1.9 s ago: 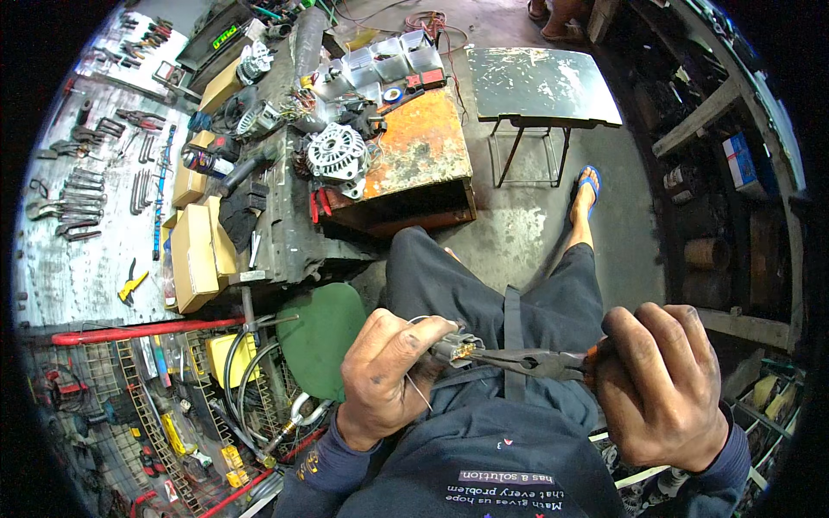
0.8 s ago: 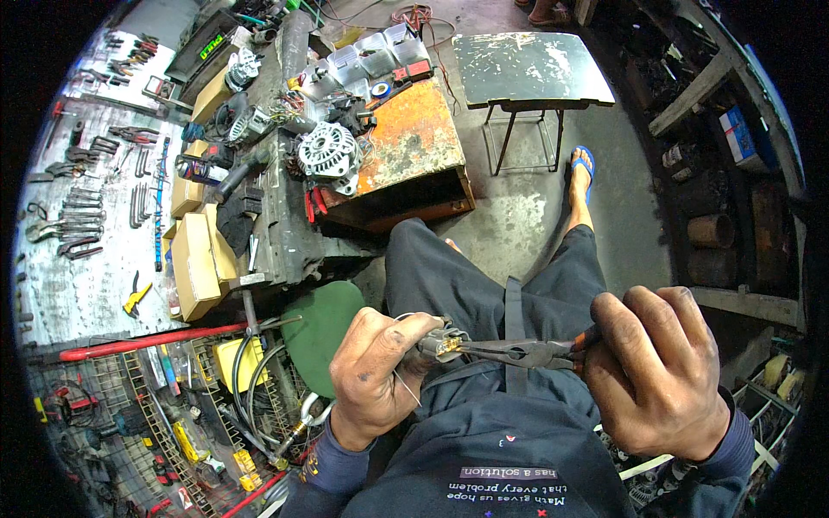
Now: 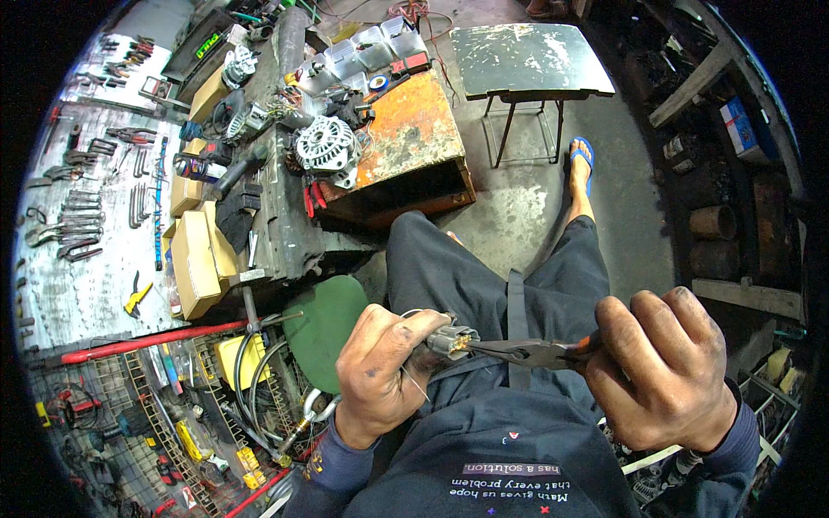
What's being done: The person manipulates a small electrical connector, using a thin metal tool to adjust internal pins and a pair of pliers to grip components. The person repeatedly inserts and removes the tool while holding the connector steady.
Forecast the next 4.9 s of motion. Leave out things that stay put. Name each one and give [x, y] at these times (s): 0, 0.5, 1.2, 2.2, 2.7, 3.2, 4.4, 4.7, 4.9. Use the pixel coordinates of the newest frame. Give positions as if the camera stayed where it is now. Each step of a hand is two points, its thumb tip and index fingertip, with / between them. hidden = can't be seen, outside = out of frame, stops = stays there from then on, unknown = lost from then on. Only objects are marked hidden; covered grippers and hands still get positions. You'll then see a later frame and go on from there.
needle-nose pliers: [538, 354] [554, 345] [452, 165] [420, 131] stops
gray electrical connector: [451, 342] [442, 339] [431, 267] [449, 222] [395, 164] [418, 151] [487, 304] [484, 302] [464, 294]
thin metal pick: [414, 383] [405, 378] [453, 273] [485, 240] [528, 257] [533, 227] hidden hidden [549, 341]
small yellow connector insert: hidden hidden hidden [361, 126] [397, 163] hidden [563, 315] [555, 319] [530, 307]
left hand: [459, 346]/[437, 316] [451, 342]/[427, 312] [437, 273]/[443, 267] [434, 208]/[456, 209] [383, 151]/[396, 154] [400, 153]/[427, 158] [486, 344]/[513, 302] [503, 322]/[517, 303] [488, 314]/[498, 290]
right hand: [604, 378]/[613, 354] [618, 369]/[627, 331] [457, 185]/[464, 174] [496, 230]/[484, 219] [544, 269]/[533, 258] [534, 236]/[538, 238] [531, 338]/[540, 310] [525, 341]/[533, 312] [527, 353]/[535, 300]

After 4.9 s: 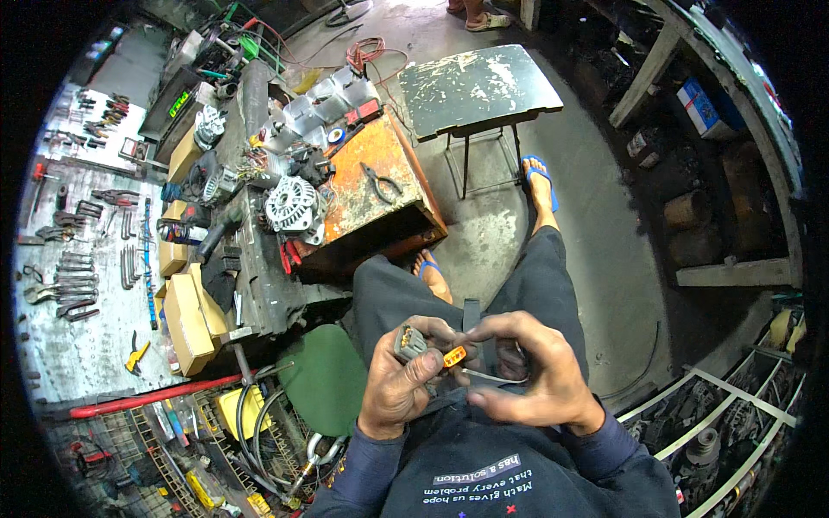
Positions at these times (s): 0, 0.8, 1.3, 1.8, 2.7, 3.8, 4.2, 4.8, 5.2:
gray electrical connector: [411, 343] [386, 371] [410, 382] [408, 376] [401, 379] [425, 390] [427, 389] [373, 358] [376, 363]
thin metal pick: [492, 378] [478, 370] [478, 374] [495, 370] [489, 372] [461, 389] [457, 382] [464, 370] [461, 378]
small yellow connector insert: [453, 356] [443, 375] [446, 382] [443, 375] [440, 371] [440, 364] [431, 364] [404, 366] [412, 369]
left hand: [431, 360]/[445, 335] [430, 379]/[432, 347] [455, 383]/[449, 351] [454, 377]/[443, 346] [451, 379]/[433, 351] [449, 387]/[442, 353] [447, 386]/[443, 353] [415, 367]/[415, 344] [420, 372]/[416, 347]
right hand: [471, 391]/[474, 342] [484, 381]/[479, 382] [498, 360]/[479, 388] [504, 372]/[488, 378] [497, 376]/[490, 377] [453, 400]/[456, 378] [446, 392]/[454, 373] [469, 380]/[473, 362] [455, 387]/[459, 369]

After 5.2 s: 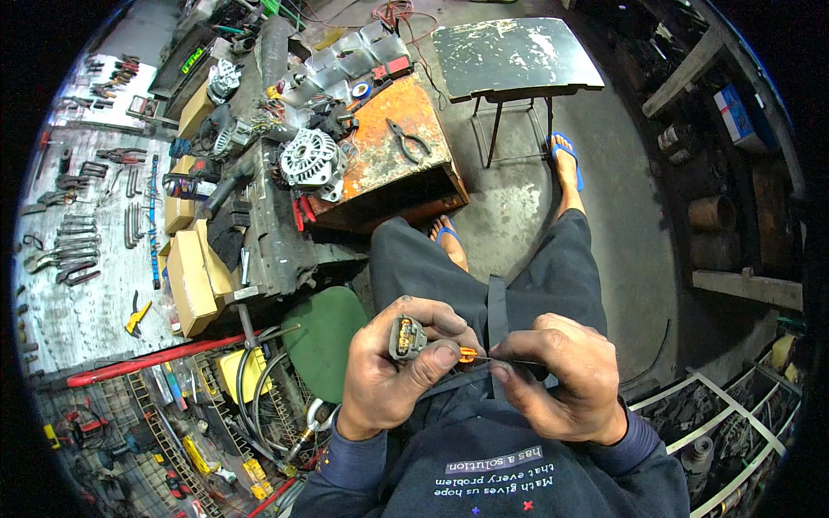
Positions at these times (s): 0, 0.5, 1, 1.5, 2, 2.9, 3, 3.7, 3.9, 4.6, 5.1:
gray electrical connector: [407, 337] [426, 333] [418, 315] [426, 322] [446, 353] [405, 313] [406, 313] [408, 313] [409, 320] [409, 320] [444, 369]
thin metal pick: [503, 361] [484, 360] [507, 307] [524, 336] [517, 336] [500, 327] [500, 328] [488, 313] [496, 333] [492, 326] [515, 337]
small yellow connector insert: [466, 354] [469, 356] [454, 344] [469, 335] [473, 331] [445, 322] [445, 322] [451, 327] [455, 336] [457, 331] [468, 338]
left hand: [460, 352]/[452, 321] [468, 342]/[462, 322] [436, 324]/[458, 326] [454, 330]/[472, 317] [481, 345]/[461, 318] [415, 312]/[443, 313] [415, 312]/[443, 314] [428, 315]/[447, 323] [438, 322]/[451, 327] [443, 327]/[453, 324] [448, 358]/[459, 324]
right hand: [493, 370]/[504, 351] [506, 375]/[509, 356] [518, 326]/[504, 313] [484, 338]/[482, 315] [529, 352]/[528, 334] [510, 334]/[518, 321] [510, 333]/[517, 320] [489, 322]/[498, 311] [505, 333]/[509, 320] [497, 337]/[502, 317] [524, 341]/[528, 326]

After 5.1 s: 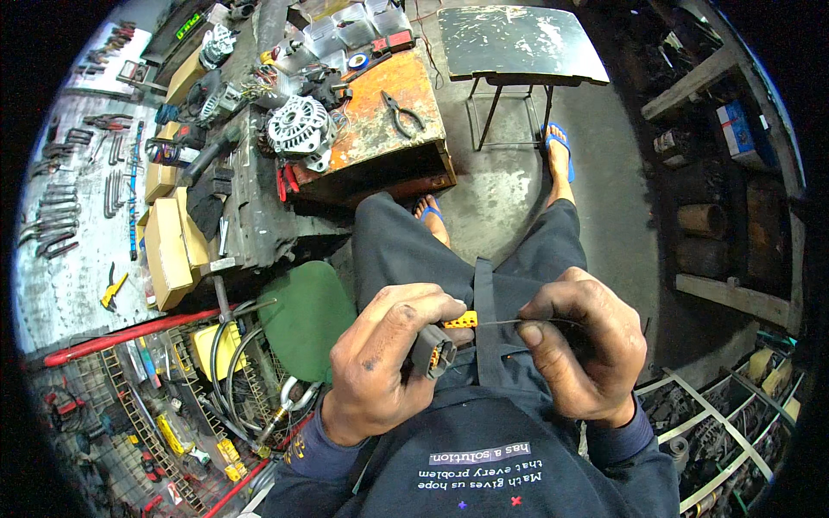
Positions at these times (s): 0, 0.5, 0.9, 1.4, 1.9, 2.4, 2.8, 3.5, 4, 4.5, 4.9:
gray electrical connector: [434, 352] [431, 359] [432, 359] [434, 358] [439, 355] [442, 354] [452, 362] [384, 282] [392, 292] [401, 296] [378, 283]
thin metal pick: [516, 321] [509, 331] [503, 335] [482, 336] [494, 330] [479, 331] [494, 328] [521, 323] [474, 323] [480, 315] [501, 305]
small yellow connector insert: [461, 320] [460, 327] [463, 328] [461, 329] [464, 323] [463, 321] [470, 321] [423, 286] [435, 298] [446, 305] [412, 289]
left hand: [437, 341]/[454, 304] [443, 344]/[455, 310] [445, 345]/[457, 313] [439, 352]/[456, 315] [446, 337]/[458, 313] [443, 341]/[459, 312] [445, 348]/[463, 311] [394, 277]/[430, 277] [406, 292]/[433, 281] [425, 302]/[444, 295] [388, 275]/[425, 279]
right hand: [523, 326]/[531, 310] [518, 337]/[525, 320] [515, 343]/[519, 324] [500, 362]/[499, 334] [508, 348]/[516, 324] [503, 354]/[496, 327] [486, 354]/[486, 326] [528, 326]/[537, 316] [487, 338]/[493, 312] [480, 323]/[481, 311] [520, 304]/[523, 288]

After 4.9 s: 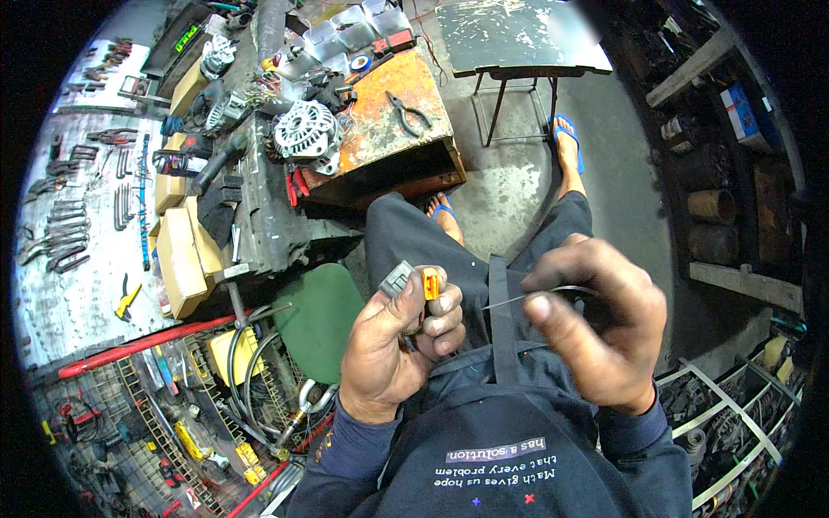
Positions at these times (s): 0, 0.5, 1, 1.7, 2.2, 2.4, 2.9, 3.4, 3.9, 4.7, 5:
gray electrical connector: [396, 280] [387, 219] [382, 141] [458, 320] [511, 375] [509, 373] [499, 370] [497, 361] [500, 350] [506, 316] [495, 328]
thin metal pick: [521, 298] [528, 246] [509, 220] [543, 302] [557, 372] [547, 384] [514, 382] [512, 377] [519, 362] [556, 346] [518, 354]
small yellow connector insert: [430, 285] [424, 218] [409, 172] [393, 124] stops
left hand: [407, 271]/[443, 274] [404, 206]/[421, 207] [392, 136]/[378, 141] [503, 338]/[476, 294] [528, 403]/[526, 353] [525, 407]/[522, 348] [508, 387]/[512, 343] [504, 380]/[507, 336] [507, 371]/[513, 327] [521, 337]/[512, 294] [504, 350]/[504, 302]
right hand: [540, 297]/[542, 280] [536, 243]/[531, 243] [519, 220]/[510, 222] [557, 313]/[551, 291] [561, 384]/[568, 364] [550, 396]/[564, 377] [509, 407]/[530, 379] [505, 401]/[521, 379] [522, 379]/[542, 360] [550, 360]/[575, 342] [518, 370]/[540, 352]

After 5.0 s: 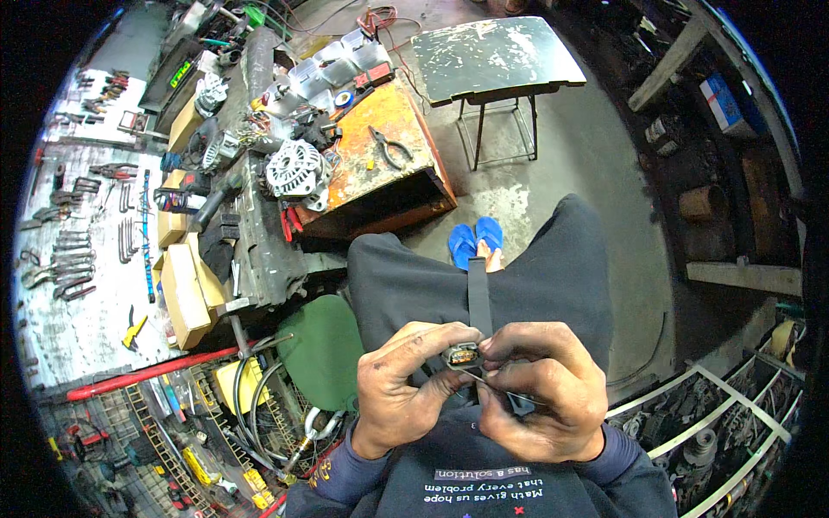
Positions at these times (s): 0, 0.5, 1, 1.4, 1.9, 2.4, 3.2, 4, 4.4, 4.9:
gray electrical connector: [462, 355] [454, 352] [456, 348] [453, 351] [453, 357] [452, 356] [450, 351] [443, 332] [440, 338] [438, 341]
thin metal pick: [478, 378] [471, 373] [471, 365] [470, 365] [476, 367] [492, 365] [502, 343] [476, 348] [464, 353] [468, 353]
left hand: [474, 374]/[468, 330] [464, 372]/[458, 327] [468, 370]/[460, 322] [462, 369]/[461, 323] [463, 366]/[465, 330] [462, 366]/[464, 329] [459, 367]/[461, 327] [451, 354]/[447, 305] [455, 359]/[447, 310] [454, 363]/[445, 314]
right hand: [482, 392]/[496, 376] [471, 384]/[480, 370] [467, 385]/[484, 372] [470, 380]/[488, 361] [483, 379]/[494, 360] [488, 374]/[498, 362] [507, 354]/[515, 339] [474, 363]/[486, 342] [465, 377]/[479, 354] [471, 375]/[488, 357]

